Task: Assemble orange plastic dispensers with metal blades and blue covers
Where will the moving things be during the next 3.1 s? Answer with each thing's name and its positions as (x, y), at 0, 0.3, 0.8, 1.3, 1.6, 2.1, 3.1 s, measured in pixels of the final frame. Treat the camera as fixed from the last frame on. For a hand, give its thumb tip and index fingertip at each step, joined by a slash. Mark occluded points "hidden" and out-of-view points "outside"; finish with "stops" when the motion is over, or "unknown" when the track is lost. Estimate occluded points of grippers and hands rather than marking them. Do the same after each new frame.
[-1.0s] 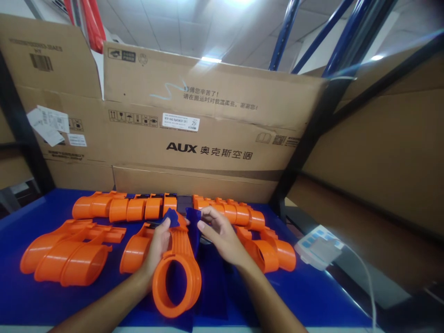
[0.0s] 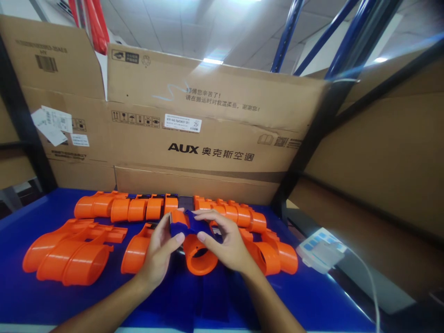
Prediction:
orange plastic dispenser: (194, 248) (192, 242) (179, 231) (178, 231) (177, 231) (175, 230) (184, 235)
blue cover sheet: (198, 225) (198, 226) (197, 233) (196, 235) (195, 235) (194, 236) (199, 213)
left hand: (181, 230)/(179, 211) (178, 234)/(172, 211) (178, 235)/(174, 207) (183, 227)/(177, 215) (183, 227)/(176, 217) (182, 228)/(173, 218) (179, 248)/(184, 220)
right hand: (198, 232)/(196, 219) (197, 234)/(195, 215) (190, 252)/(196, 216) stops

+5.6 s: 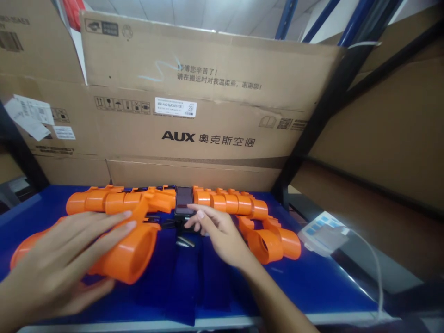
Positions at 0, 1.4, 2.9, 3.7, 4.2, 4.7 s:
right hand: (198, 209)/(187, 209) (204, 232)/(209, 230) (201, 201)/(201, 206) (199, 205)/(194, 203) (198, 205)/(194, 202) (196, 208)/(190, 201)

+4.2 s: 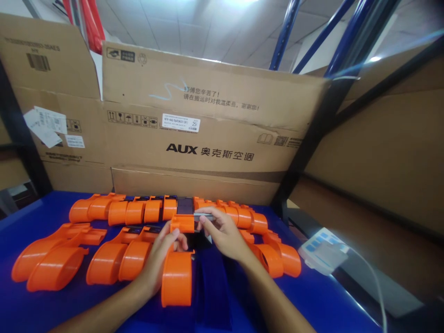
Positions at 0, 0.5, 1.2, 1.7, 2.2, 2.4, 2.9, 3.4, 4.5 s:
orange plastic dispenser: (178, 265) (180, 267) (181, 269) (182, 270) (174, 265) (175, 267) (180, 274) stops
metal blade: (202, 215) (197, 216) (189, 218) (187, 218) (180, 214) (182, 216) (187, 219) (186, 218) hidden
glossy black clip piece: hidden hidden hidden hidden hidden hidden hidden (201, 216) (187, 220)
left hand: (180, 228)/(182, 232) (182, 229)/(183, 234) (183, 229)/(183, 236) (183, 228)/(182, 239) (176, 225)/(176, 239) (178, 227)/(177, 238) (184, 231)/(183, 238) (182, 230)/(180, 235) (183, 232)/(182, 234)
right hand: (200, 216)/(196, 213) (197, 219)/(192, 212) (199, 220)/(201, 227) (201, 225)/(196, 228) (199, 231)/(199, 232) (193, 241)/(195, 240) (193, 244)/(192, 238) (206, 220)/(204, 217) (198, 226)/(195, 219)

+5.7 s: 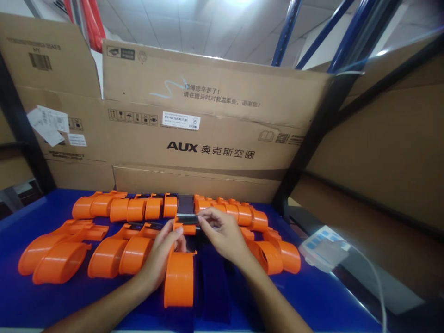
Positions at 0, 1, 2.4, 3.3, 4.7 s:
small blue cover: hidden hidden hidden (207, 218) (201, 236)
right hand: (199, 217)/(197, 217) (204, 218)/(196, 213) (217, 238)/(217, 232) (211, 212)/(211, 211) (194, 234)/(202, 239)

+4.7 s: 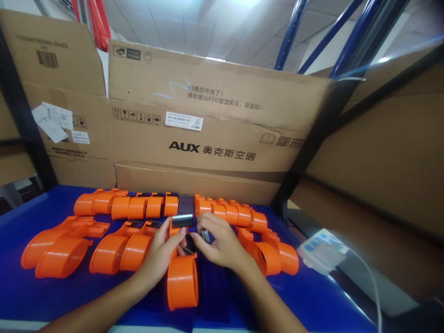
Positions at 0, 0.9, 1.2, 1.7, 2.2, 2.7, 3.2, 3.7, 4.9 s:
orange plastic dispenser: (182, 268) (182, 279) (180, 279) (178, 272) (178, 286) (174, 278) (175, 279) (197, 251) (178, 228)
small blue cover: (201, 235) (192, 233) (187, 231) (179, 225) (184, 236) (173, 225) (174, 228) (175, 230) hidden
blue cover sheet: hidden hidden hidden hidden (208, 243) (198, 232) (195, 232) (201, 222) (196, 229)
left hand: (186, 227)/(185, 224) (196, 240)/(196, 219) (193, 233)/(195, 220) (181, 224)/(188, 218) (186, 234)/(195, 224) (173, 227)/(184, 218) (175, 230)/(183, 214) (176, 231)/(170, 210) (175, 229)/(170, 205)
right hand: (194, 233)/(202, 238) (193, 225)/(191, 217) (189, 225)/(189, 220) (214, 246)/(209, 237) (221, 227)/(219, 224) (212, 216)/(210, 208) (199, 223)/(205, 226) (204, 226)/(203, 214) (193, 243)/(195, 212)

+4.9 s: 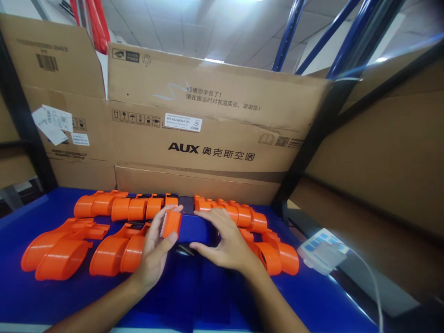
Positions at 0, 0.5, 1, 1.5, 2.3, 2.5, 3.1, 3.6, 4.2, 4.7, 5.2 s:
orange plastic dispenser: (178, 228) (175, 227) (176, 228) (195, 234) (66, 182) (59, 200) (68, 204) (61, 208) stops
orange plastic dispenser: (105, 203) (105, 203) (105, 203) (105, 203) (105, 203) (105, 203) (105, 203) (106, 201) (151, 207) (192, 244) (187, 244)
blue cover sheet: (196, 229) (195, 232) (196, 231) (203, 210) hidden hidden hidden hidden hidden hidden hidden
right hand: (193, 244)/(195, 213) (191, 245)/(191, 214) (190, 244)/(193, 214) (212, 211)/(199, 217) (225, 207)/(204, 212) (223, 208)/(202, 213) (223, 209)/(201, 218) (223, 210)/(201, 219) (209, 209)/(202, 204) (213, 204)/(213, 224) (211, 208)/(209, 228)

